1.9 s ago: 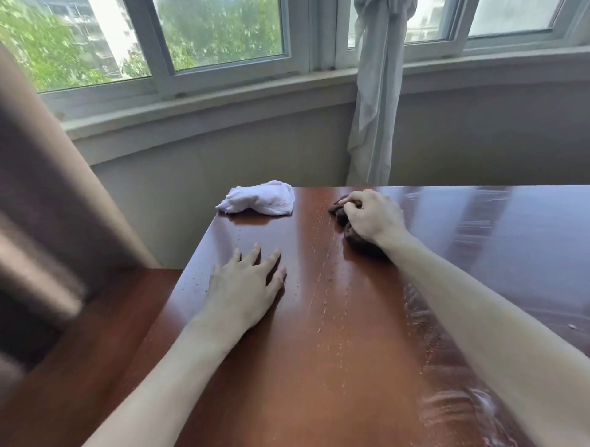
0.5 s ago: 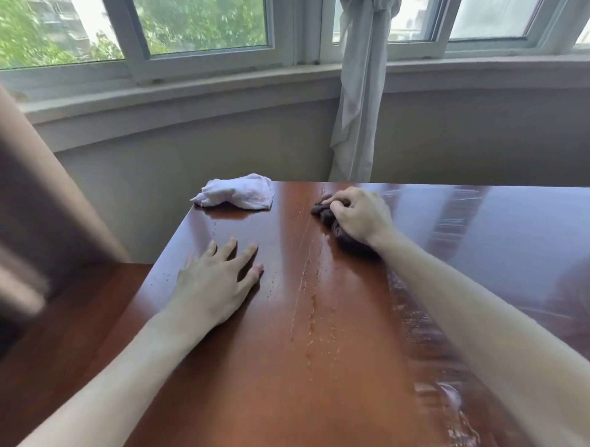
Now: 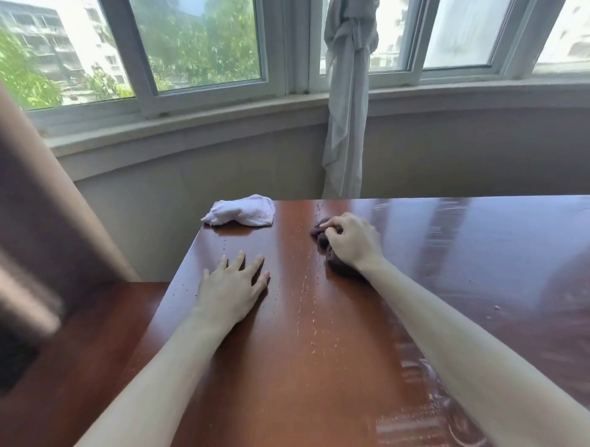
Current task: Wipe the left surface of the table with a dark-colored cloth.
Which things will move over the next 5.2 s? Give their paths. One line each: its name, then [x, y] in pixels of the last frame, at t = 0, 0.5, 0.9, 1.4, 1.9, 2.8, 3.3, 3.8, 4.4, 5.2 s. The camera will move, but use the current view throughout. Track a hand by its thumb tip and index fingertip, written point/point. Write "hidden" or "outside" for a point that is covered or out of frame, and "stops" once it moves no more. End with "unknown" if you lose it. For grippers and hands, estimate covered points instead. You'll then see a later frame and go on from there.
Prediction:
dark brown cloth: [335, 250] [356, 385] [342, 258] [312, 309] [302, 279] [323, 272] [329, 336] [327, 277] [297, 263] [339, 264]
left hand: [264, 273]/[260, 255] [306, 337]/[282, 303] [282, 394]/[272, 325] [283, 392]/[273, 326] [285, 393]/[273, 327] [280, 396]/[270, 326] [283, 397]/[273, 326] [284, 398]/[273, 326] [283, 393]/[271, 325] [283, 389]/[270, 326]
right hand: [332, 231]/[320, 232] [341, 375]/[322, 329] [338, 243]/[340, 233] [325, 310]/[281, 289] [304, 268]/[305, 258] [309, 251]/[327, 253] [312, 326]/[333, 315] [312, 263]/[329, 261] [286, 247]/[304, 246] [332, 244]/[348, 245]

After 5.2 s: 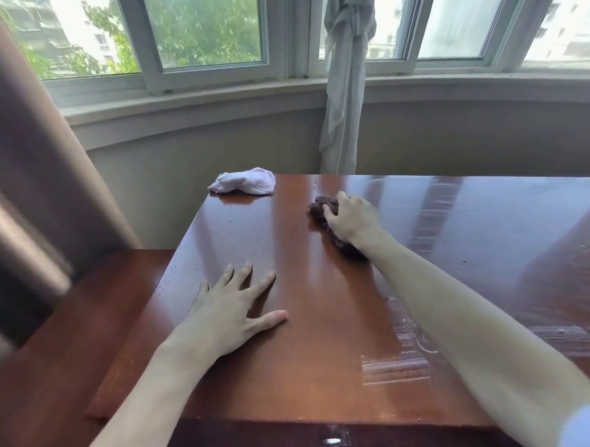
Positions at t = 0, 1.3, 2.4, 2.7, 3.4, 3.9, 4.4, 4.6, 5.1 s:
dark brown cloth: [333, 226] [336, 320] [338, 358] [334, 321] [273, 316] [295, 289] [315, 220] [315, 232] [334, 260]
left hand: [284, 312]/[273, 269] [285, 379]/[274, 339] [285, 375]/[273, 337] [291, 443]/[275, 342] [243, 437]/[231, 351] [236, 338]/[236, 315] [258, 303]/[249, 272] [261, 306]/[252, 277] [284, 283]/[265, 257]
right hand: [327, 207]/[341, 209] [325, 299]/[345, 293] [328, 338]/[355, 338] [319, 300]/[342, 296] [263, 298]/[286, 291] [282, 274]/[300, 266] [309, 201]/[322, 204] [308, 213]/[322, 215] [324, 242]/[342, 245]

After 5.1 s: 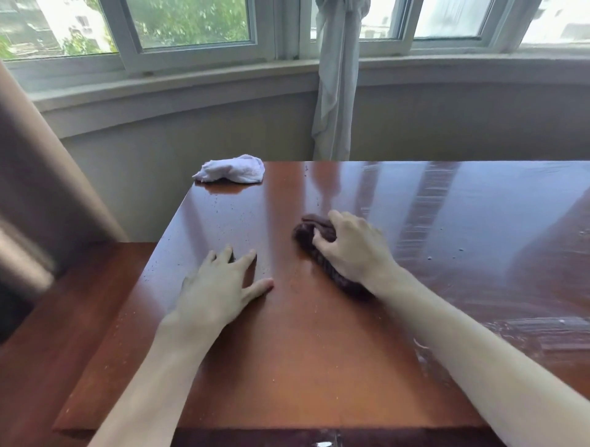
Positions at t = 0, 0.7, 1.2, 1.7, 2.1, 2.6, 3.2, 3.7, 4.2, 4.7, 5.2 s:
dark brown cloth: [325, 253] [330, 282] [342, 168] [341, 224] [346, 248] [352, 171] [355, 260] [351, 204] [349, 176] [369, 273] [354, 189]
left hand: [272, 277]/[253, 250] [304, 230]/[287, 210] [302, 236]/[286, 208] stops
right hand: [314, 234]/[334, 236] [320, 265]/[338, 264] [341, 154]/[350, 158] [333, 207]/[347, 210] [336, 229]/[352, 231] [350, 156]/[359, 159] [344, 241]/[358, 240] [346, 184]/[358, 189] [346, 161]/[357, 164] [358, 252]/[374, 253] [351, 173]/[361, 177]

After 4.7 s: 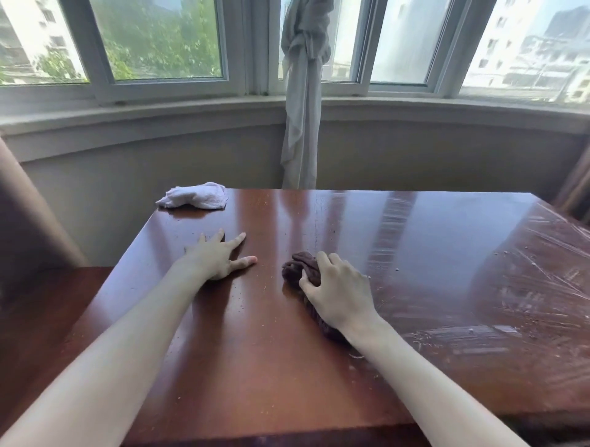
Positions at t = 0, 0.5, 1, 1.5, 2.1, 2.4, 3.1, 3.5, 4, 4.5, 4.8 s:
dark brown cloth: [313, 292] [309, 215] [310, 210] [321, 300] [313, 198] [311, 200] [285, 258] [309, 195] [312, 259] [319, 292] [311, 225]
left hand: [257, 258]/[243, 233] [254, 258]/[244, 233] [255, 257]/[245, 232] [257, 259]/[243, 234] [255, 258]/[246, 230] [256, 258]/[246, 229] [255, 259]/[245, 232] [255, 260]/[247, 230] [256, 257]/[241, 236] [273, 298]/[255, 265] [272, 298]/[258, 260]
right hand: [303, 273]/[318, 273] [306, 201]/[315, 204] [307, 196]/[315, 199] [310, 279]/[327, 281] [311, 186]/[320, 188] [308, 188]/[317, 190] [276, 247]/[292, 246] [305, 185]/[315, 187] [306, 243]/[320, 245] [308, 274]/[328, 276] [308, 211]/[319, 213]

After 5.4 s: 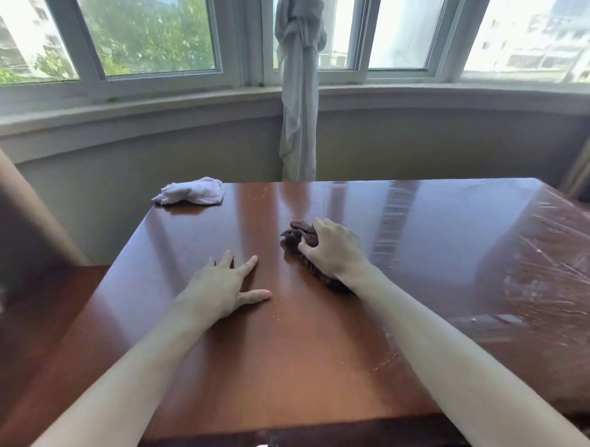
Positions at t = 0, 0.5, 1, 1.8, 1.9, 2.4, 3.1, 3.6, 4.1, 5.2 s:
dark brown cloth: [311, 253] [325, 355] [293, 301] [341, 339] [347, 310] [329, 310] [318, 217] [316, 233] [313, 213] [330, 204]
left hand: [273, 293]/[255, 255] [293, 380]/[272, 323] outside/[274, 336] outside/[273, 344] [286, 425]/[272, 341] [292, 291]/[288, 272] [297, 235]/[288, 219] [297, 235]/[290, 217] [306, 229]/[295, 212] [308, 227]/[297, 211]
right hand: [303, 239]/[318, 241] [316, 345]/[335, 339] [281, 286]/[298, 279] [330, 319]/[355, 320] [338, 288]/[358, 291] [320, 299]/[337, 294] [312, 198]/[312, 196] [314, 217]/[307, 208] [311, 199]/[303, 191] [324, 187]/[327, 189]

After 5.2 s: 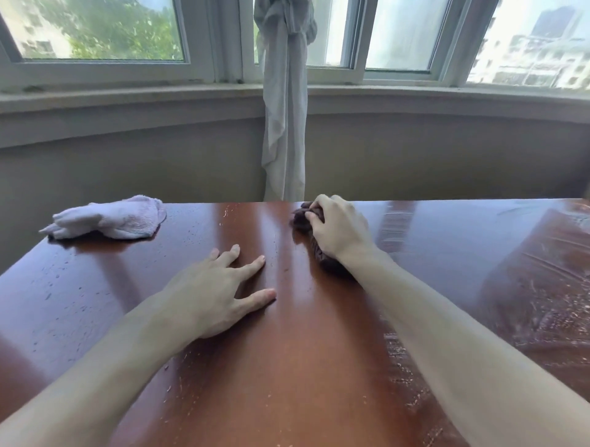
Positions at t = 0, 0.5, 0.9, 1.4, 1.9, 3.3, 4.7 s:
dark brown cloth: [319, 237] [322, 264] [334, 245] [338, 240] [344, 229] outside outside
left hand: [277, 291]/[267, 252] [278, 291]/[267, 252] [275, 293]/[265, 252] [276, 291]/[266, 251] [273, 291]/[266, 251] outside outside
right hand: [309, 213]/[314, 215] [313, 248]/[306, 237] [329, 228]/[318, 218] [335, 233]/[317, 218] [339, 217]/[326, 207] outside outside

